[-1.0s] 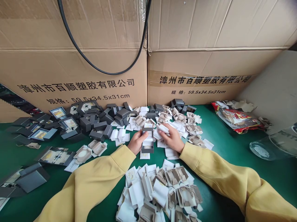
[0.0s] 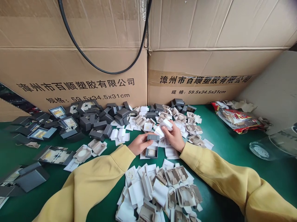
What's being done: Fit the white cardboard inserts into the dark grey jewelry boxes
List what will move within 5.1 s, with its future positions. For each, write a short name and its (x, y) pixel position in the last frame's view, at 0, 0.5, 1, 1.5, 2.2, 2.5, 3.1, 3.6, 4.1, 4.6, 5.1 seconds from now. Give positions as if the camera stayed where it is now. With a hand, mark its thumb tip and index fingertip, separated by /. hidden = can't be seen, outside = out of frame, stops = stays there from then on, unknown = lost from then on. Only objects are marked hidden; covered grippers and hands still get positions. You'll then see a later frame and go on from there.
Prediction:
dark grey jewelry box: (152, 146) (143, 136) (142, 137) (143, 138) (144, 139) (144, 140) (142, 136) (143, 138) (146, 138) (147, 136) (149, 136)
white cardboard insert: (163, 128) (156, 125) (154, 129) (154, 132) (154, 133) (154, 133) (157, 127) (158, 126) (156, 129) (153, 133) (151, 137)
left hand: (155, 141)/(158, 137) (145, 127)/(148, 128) (145, 128)/(150, 130) (147, 129)/(150, 131) (148, 130)/(150, 132) (148, 131)/(149, 132) (145, 127)/(150, 128) (146, 128)/(149, 125) (148, 131)/(147, 131) (150, 136)/(149, 131) (151, 136)/(147, 131)
right hand: (163, 127)/(163, 125) (162, 128)/(162, 120) (158, 134)/(156, 126) (156, 138)/(153, 126) (156, 141)/(153, 128) (156, 140)/(153, 129) (158, 132)/(157, 124) (159, 131)/(158, 122) (157, 136)/(156, 125) (154, 141)/(152, 129) (151, 144)/(149, 132)

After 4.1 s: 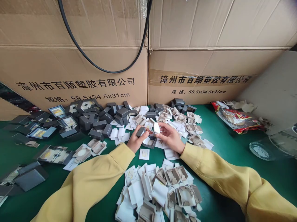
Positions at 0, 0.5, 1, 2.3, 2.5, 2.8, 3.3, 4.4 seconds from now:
dark grey jewelry box: (146, 138) (147, 136) (148, 136) (143, 133) (141, 133) (140, 133) (145, 136) (148, 136)
white cardboard insert: (156, 128) (153, 133) (151, 136) (146, 135) (145, 133) (144, 133) (147, 139) hidden
right hand: (157, 135)/(156, 125) (154, 140)/(152, 128) (151, 143)/(149, 132) (152, 142)/(148, 135) (153, 141)/(147, 133) (154, 141)/(150, 135) (153, 150)/(150, 142) (151, 144)/(150, 141)

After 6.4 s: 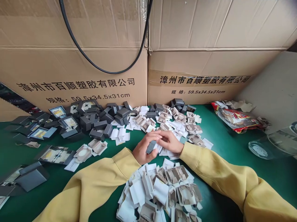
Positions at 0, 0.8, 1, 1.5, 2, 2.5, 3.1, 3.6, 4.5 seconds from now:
dark grey jewelry box: (151, 147) (156, 130) (155, 132) (154, 135) (154, 135) (154, 133) (161, 131) (162, 133) (162, 135)
left hand: (157, 150)/(159, 140) (155, 136)/(155, 132) (155, 136)/(154, 134) (155, 139)/(155, 136) (153, 137)/(150, 139) (154, 136)/(150, 138) (156, 140)/(154, 133) (155, 141)/(154, 135) (155, 143)/(154, 137)
right hand: (155, 140)/(153, 139) (160, 130)/(158, 128) (158, 133)/(157, 130) (157, 136)/(161, 138) (156, 137)/(159, 139) (155, 135)/(157, 139) (157, 135)/(159, 134) (156, 139)/(159, 138) (157, 138)/(160, 142)

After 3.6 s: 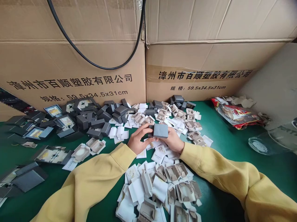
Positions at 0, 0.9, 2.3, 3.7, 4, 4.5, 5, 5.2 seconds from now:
dark grey jewelry box: (120, 113) (120, 113) (121, 110) (118, 110) (111, 102) (146, 129) (141, 125) (142, 125)
bunch of white cardboard inserts: (155, 183) (155, 183) (155, 183) (155, 183) (155, 183) (155, 183) (153, 182) (152, 172)
left hand: (153, 139)/(153, 133) (153, 141)/(153, 136) (128, 119)/(127, 114) (118, 113)/(115, 105) (115, 109)/(103, 96) (141, 125)/(142, 119) (136, 122)/(138, 119) (136, 123)/(138, 119)
right hand: (154, 138)/(158, 136) (155, 137)/(159, 140) (155, 133)/(151, 131) (154, 134)/(150, 132) (154, 134)/(151, 129) (152, 168)/(148, 162) (159, 198)/(142, 182) (153, 181)/(142, 170)

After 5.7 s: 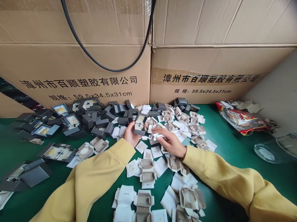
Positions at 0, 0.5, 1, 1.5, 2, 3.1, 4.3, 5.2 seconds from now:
dark grey jewelry box: (140, 124) (137, 123) (143, 126) (153, 130) (154, 133) (149, 135) (149, 137) (146, 132)
white cardboard insert: (157, 136) (159, 136) (162, 128) (160, 135) (156, 136) (150, 137) (149, 140) hidden
left hand: (136, 122)/(142, 119) (133, 121)/(141, 119) (142, 124)/(146, 121) (149, 128)/(150, 123) (152, 132)/(154, 123) (148, 130)/(148, 127) (150, 134)/(150, 130) (147, 129)/(148, 124)
right hand: (158, 139)/(153, 134) (163, 133)/(161, 139) (164, 127)/(163, 127) (161, 134)/(159, 133) (158, 136)/(155, 135) (153, 148)/(149, 142) (152, 148)/(149, 146) (160, 133)/(158, 126)

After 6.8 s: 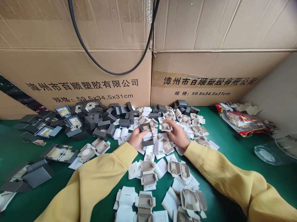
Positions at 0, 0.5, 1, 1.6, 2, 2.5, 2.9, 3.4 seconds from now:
unfolded white cardboard insert: (179, 170) (179, 170) (179, 170) (179, 170) (172, 151) (170, 143) (168, 138) (161, 138)
right hand: (169, 131)/(164, 123) (172, 127)/(165, 123) (185, 143)/(182, 134) (176, 170)/(165, 145) (170, 155)/(163, 153) (175, 146)/(172, 150) (170, 148)/(169, 144) (164, 151)/(165, 151)

